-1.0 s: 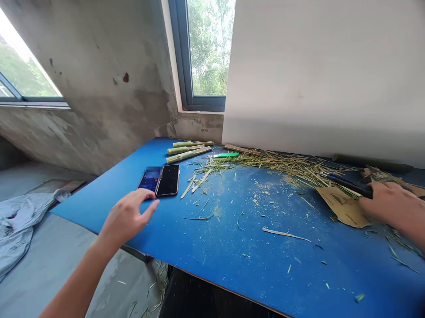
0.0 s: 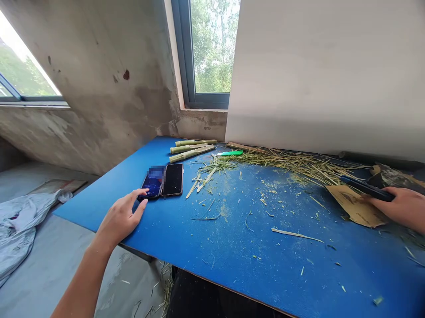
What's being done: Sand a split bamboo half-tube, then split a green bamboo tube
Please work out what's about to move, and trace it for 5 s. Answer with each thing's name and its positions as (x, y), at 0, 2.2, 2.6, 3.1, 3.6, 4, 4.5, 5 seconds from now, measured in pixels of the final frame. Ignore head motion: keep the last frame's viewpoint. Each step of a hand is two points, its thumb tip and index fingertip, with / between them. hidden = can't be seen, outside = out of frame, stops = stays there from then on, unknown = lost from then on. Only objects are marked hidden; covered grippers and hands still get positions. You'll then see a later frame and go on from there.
black and blue utility knife: (369, 189) outside outside outside outside outside outside (328, 193)
green bamboo tube: outside outside outside outside (339, 229) (356, 226) (346, 243) (288, 215)
left hand: (147, 201)/(147, 191) (246, 249)/(247, 239) unknown
right hand: (360, 194)/(373, 196) outside outside outside (419, 204)/(421, 220) outside/(415, 190) outside/(417, 228) (308, 172)/(315, 188)

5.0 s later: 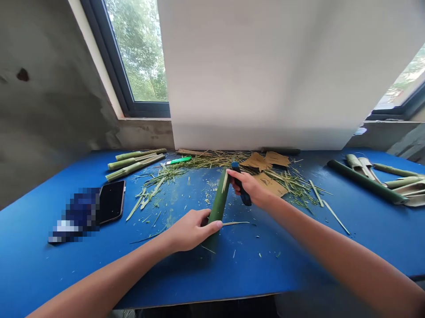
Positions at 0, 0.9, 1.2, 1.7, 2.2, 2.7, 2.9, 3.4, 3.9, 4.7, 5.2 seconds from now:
black and blue utility knife: (240, 184) (229, 178) (225, 182) (221, 187) (213, 183) (206, 187) (208, 188) (208, 187) (212, 183) (215, 182) (211, 187)
green bamboo tube: (218, 208) (224, 206) (231, 216) (221, 211) (200, 219) (198, 218) (198, 218) (198, 216) (198, 217) (198, 217) (203, 220)
left hand: (225, 222)/(212, 232) (209, 227)/(211, 234) (194, 203)/(197, 205) (235, 268)/(235, 245) (223, 268)/(211, 255) (221, 270)/(209, 252) (221, 269)/(210, 251) (220, 269)/(207, 252) (219, 267)/(206, 252) (219, 267)/(207, 252) (220, 282)/(208, 262)
right hand: (226, 170)/(234, 181) (218, 166)/(215, 172) (214, 171)/(211, 184) (202, 181)/(210, 181) (206, 184)/(209, 184) (202, 190)/(205, 188) (203, 189)/(205, 187) (204, 188)/(206, 185) (210, 186)/(207, 181) (209, 179)/(215, 185) (211, 193)/(208, 185)

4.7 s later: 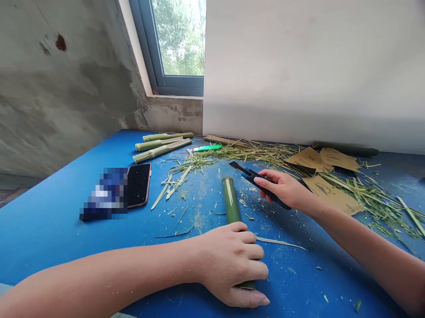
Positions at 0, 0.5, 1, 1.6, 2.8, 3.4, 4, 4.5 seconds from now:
black and blue utility knife: (260, 183) (251, 187) (250, 184) (250, 183) (252, 183) (250, 184) (251, 185) (255, 191)
green bamboo tube: (234, 224) (241, 230) (238, 223) stops
left hand: (273, 313)/(250, 279) outside/(252, 296) (276, 317)/(252, 279) (273, 300)/(252, 276) (268, 289)/(252, 278) (266, 283)/(254, 279) (265, 285)/(255, 279) (262, 279)/(252, 279)
right hand: (253, 178)/(257, 185) (250, 195)/(246, 184) (248, 187)/(246, 178) (247, 185)/(246, 176) (249, 187)/(245, 176) (247, 186)/(244, 177) (247, 188)/(243, 179) (249, 193)/(242, 182)

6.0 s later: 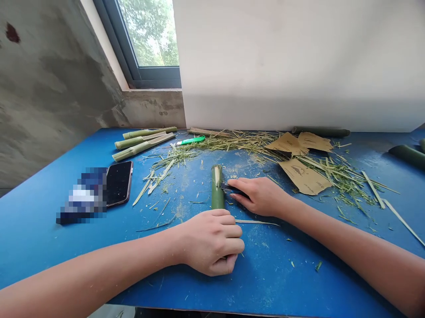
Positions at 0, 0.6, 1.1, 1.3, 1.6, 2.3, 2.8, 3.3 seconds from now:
black and blue utility knife: (234, 189) (231, 186) (232, 173) stops
green bamboo tube: (218, 207) (218, 204) (218, 182) (218, 182) (216, 190) (218, 194) (218, 194) (221, 196)
left hand: (237, 252)/(229, 254) (246, 253)/(249, 251) (240, 223)/(243, 212) (213, 162)/(214, 167) (217, 145)/(215, 154) (222, 155)/(214, 159) stops
right hand: (232, 194)/(227, 185) (227, 189)/(224, 180) (226, 176)/(223, 167) (226, 177)/(222, 168) (226, 177)/(223, 169) (224, 177)/(222, 169) (225, 180)/(220, 171) (224, 177)/(222, 170)

